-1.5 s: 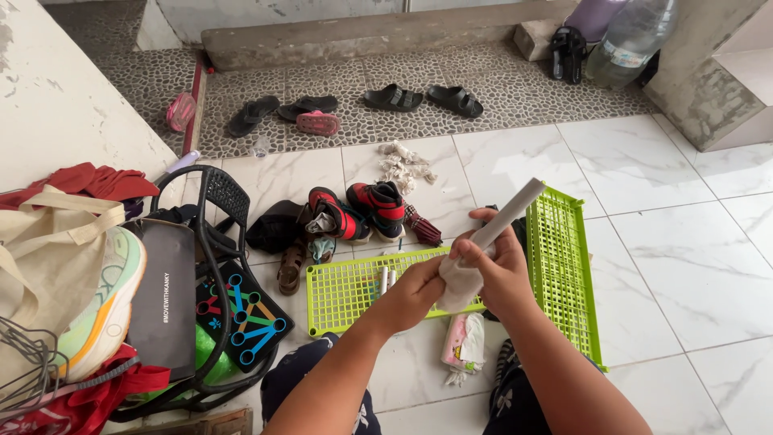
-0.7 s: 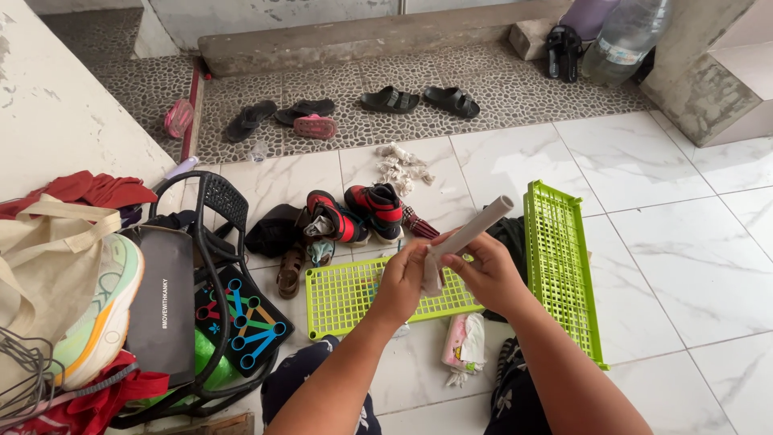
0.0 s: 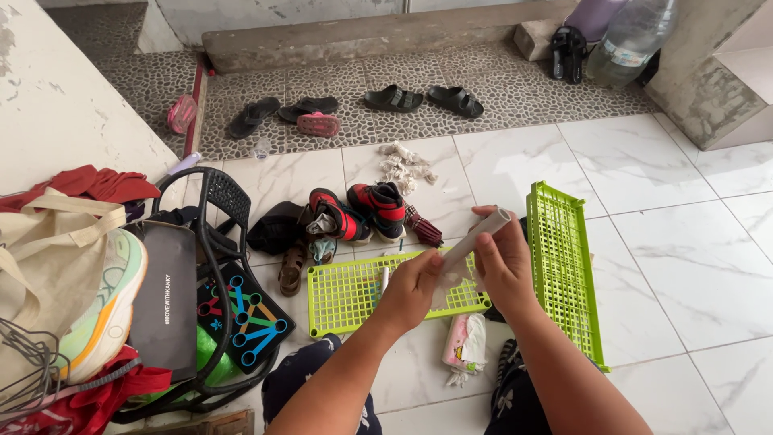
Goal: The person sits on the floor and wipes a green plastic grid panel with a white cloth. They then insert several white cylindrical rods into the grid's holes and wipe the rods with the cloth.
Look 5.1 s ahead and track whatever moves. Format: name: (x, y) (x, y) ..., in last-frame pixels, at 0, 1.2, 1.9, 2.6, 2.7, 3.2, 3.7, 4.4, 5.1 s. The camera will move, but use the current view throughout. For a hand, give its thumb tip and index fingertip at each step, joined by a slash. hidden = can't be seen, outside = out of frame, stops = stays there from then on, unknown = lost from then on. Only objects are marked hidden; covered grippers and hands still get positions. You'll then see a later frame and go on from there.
white cylindrical rod: (470, 243) (393, 272) (398, 271) (403, 275) (403, 276) (404, 280) (401, 276) (409, 283) hidden
white wiping cloth: (454, 278) (352, 251) (351, 251) (364, 253) (366, 254) (367, 258) (354, 247) (384, 266) (413, 246)
left hand: (439, 255)/(438, 273) (330, 222)/(349, 247) (311, 231)/(350, 250) (327, 226)/(360, 251) (331, 223)/(361, 253) (329, 230)/(360, 255) (326, 225)/(351, 249) (363, 232)/(379, 260) (383, 243)/(411, 206)
right hand: (479, 235)/(477, 211) (413, 279)/(413, 289) (410, 286)/(417, 273) (418, 287)/(427, 277) (421, 283)/(424, 283) (417, 286)/(428, 287) (405, 296)/(417, 282) (415, 290)/(422, 276) (432, 264)/(424, 261)

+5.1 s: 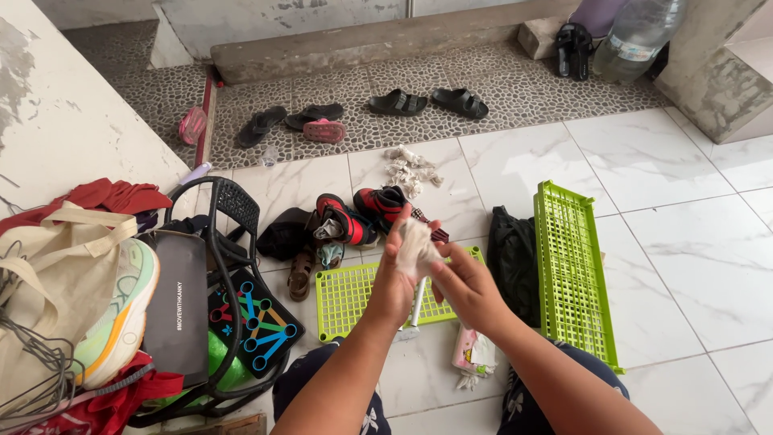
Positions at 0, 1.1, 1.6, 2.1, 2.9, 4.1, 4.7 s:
white wiping cloth: (414, 249) (453, 223) (466, 219) (440, 220) (446, 234) (471, 237) (469, 235)
left hand: (383, 247)/(411, 209) (441, 251)/(441, 244) (445, 245)/(435, 225) (431, 230)/(429, 213) (439, 234)/(434, 226) (457, 254)/(462, 250) (426, 252)/(453, 259)
right hand: (433, 266)/(426, 264) (451, 245)/(445, 233) (466, 230)/(459, 216) (422, 251)/(422, 229) (375, 335)/(376, 291) (461, 248)/(450, 222) (453, 248)/(448, 237)

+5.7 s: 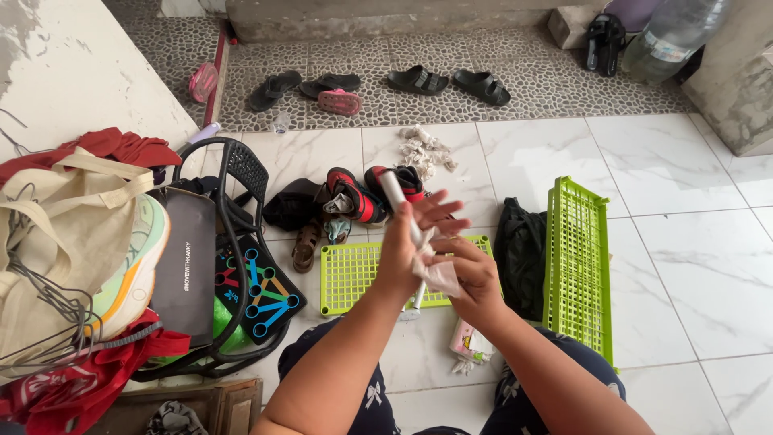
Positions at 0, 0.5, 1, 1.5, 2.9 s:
white cylindrical rod: (407, 215) (402, 228) (395, 222) (404, 228) (435, 234)
white wiping cloth: (437, 268) (441, 264) (456, 257) (446, 244) (498, 240)
left hand: (402, 202)/(444, 195) (386, 201)/(430, 195) (371, 197)/(397, 210) (371, 209)/(401, 221) (431, 206)/(446, 240)
right hand: (432, 275)/(423, 256) (433, 274)/(425, 272) (462, 260)/(471, 245) (436, 264)/(437, 248) (498, 233)/(504, 188)

